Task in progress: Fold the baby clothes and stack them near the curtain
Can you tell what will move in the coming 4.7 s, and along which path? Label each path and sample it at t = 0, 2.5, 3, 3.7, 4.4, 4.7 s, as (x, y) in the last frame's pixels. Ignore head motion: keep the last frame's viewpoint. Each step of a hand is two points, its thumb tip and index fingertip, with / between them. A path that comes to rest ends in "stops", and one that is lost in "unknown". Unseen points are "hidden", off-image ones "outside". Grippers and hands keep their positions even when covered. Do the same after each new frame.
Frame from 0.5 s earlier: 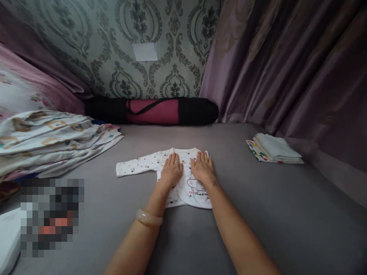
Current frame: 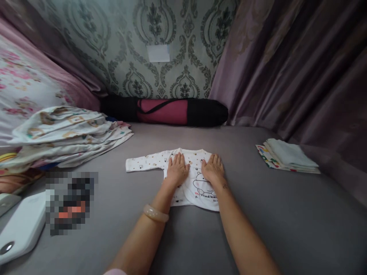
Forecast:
left hand: (188, 165)/(183, 155) (184, 143)/(187, 150) (167, 155)/(170, 148) (172, 163)/(175, 154) (176, 162)/(178, 153) (176, 161)/(176, 154)
right hand: (205, 161)/(214, 155) (200, 148)/(188, 154) (195, 156)/(194, 151) (207, 160)/(204, 155) (178, 164)/(177, 154) (183, 164)/(186, 154)

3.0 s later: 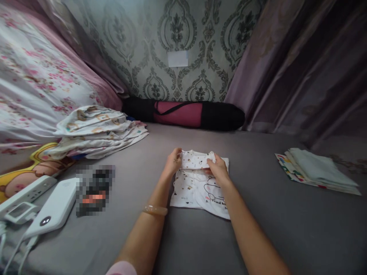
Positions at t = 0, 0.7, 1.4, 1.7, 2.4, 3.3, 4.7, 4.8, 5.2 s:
left hand: (179, 157)/(183, 150) (184, 164)/(187, 156) (188, 164)/(190, 155) (187, 163)/(188, 156) (188, 164)/(188, 157) (190, 201)/(195, 183) (170, 205)/(179, 204) (170, 205)/(178, 205) (174, 194)/(180, 191)
right hand: (207, 159)/(207, 154) (219, 165)/(217, 160) (189, 166)/(189, 156) (194, 166)/(198, 157) (210, 168)/(218, 159) (212, 209)/(205, 189) (244, 220)/(230, 210) (243, 221)/(231, 212) (239, 206)/(233, 199)

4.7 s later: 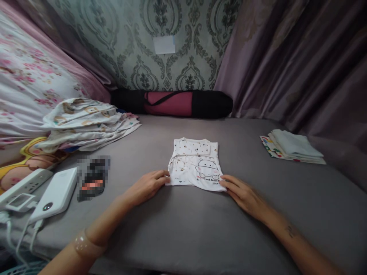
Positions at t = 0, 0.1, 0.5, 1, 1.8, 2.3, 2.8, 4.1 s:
white patterned baby shirt: (195, 164) (195, 164) (196, 161) (196, 151) stops
left hand: (164, 183)/(173, 183) (164, 184)/(172, 184) (167, 174)/(173, 171) (171, 151)/(174, 150) (177, 137)/(179, 135) (179, 138)/(179, 138) (178, 137)/(177, 138) (192, 148)/(182, 139)
right hand: (229, 190)/(217, 184) (228, 190)/(218, 185) (225, 178)/(220, 174) (223, 154)/(221, 149) (215, 140)/(214, 138) (217, 140)/(215, 139) (218, 142)/(218, 138) (201, 147)/(203, 141)

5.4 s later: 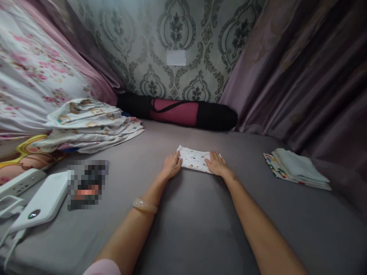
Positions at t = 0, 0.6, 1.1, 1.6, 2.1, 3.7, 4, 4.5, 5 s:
white patterned baby shirt: (198, 160) (200, 160) (199, 161) (199, 162) (199, 161) (200, 161) (199, 161) (198, 160) (207, 165)
left hand: (181, 159)/(181, 154) (178, 158)/(181, 152) (171, 154)/(173, 150) (168, 154)/(172, 150) (173, 153)/(177, 149) (186, 156)/(184, 157) (194, 156)/(195, 153) (197, 159)/(198, 154) (207, 165)/(207, 161)
right hand: (206, 159)/(211, 153) (191, 159)/(193, 152) (181, 157)/(184, 149) (176, 153)/(179, 146) (184, 153)/(184, 146) (224, 159)/(223, 158) (222, 159)/(222, 163) unknown

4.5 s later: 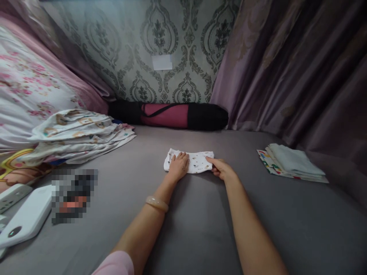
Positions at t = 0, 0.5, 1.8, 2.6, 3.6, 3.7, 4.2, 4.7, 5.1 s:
white patterned baby shirt: (190, 162) (197, 166) (183, 168) (182, 165) (181, 165) (181, 165) (181, 165) (182, 166) (184, 166)
left hand: (188, 161)/(189, 156) (197, 166)/(198, 162) (181, 155)/(180, 160) (178, 164)/(180, 158) (170, 160)/(173, 156) (169, 159)/(171, 155) (166, 156)/(169, 158) (180, 163)/(174, 166) (181, 166)/(176, 168)

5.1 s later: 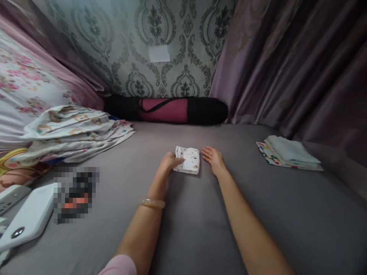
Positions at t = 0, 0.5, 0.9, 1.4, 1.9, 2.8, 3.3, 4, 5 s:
white patterned baby shirt: (187, 160) (177, 153) (177, 149) (188, 161) (185, 161) (185, 161) (184, 161) (190, 162) (193, 151)
left hand: (183, 160)/(178, 163) (174, 147)/(170, 145) (176, 150)/(175, 146) (191, 150)/(191, 150) (203, 162)/(197, 153) (188, 157)/(183, 150) (174, 150)/(169, 148) (190, 154)/(187, 154) (189, 144)/(191, 140)
right hand: (211, 148)/(205, 146) (218, 149)/(212, 147) (216, 150)/(212, 149) (216, 150)/(213, 150) (216, 151)/(212, 150) (214, 150)/(210, 150) (205, 152)/(202, 152) (193, 158)/(194, 155) (204, 147)/(200, 147)

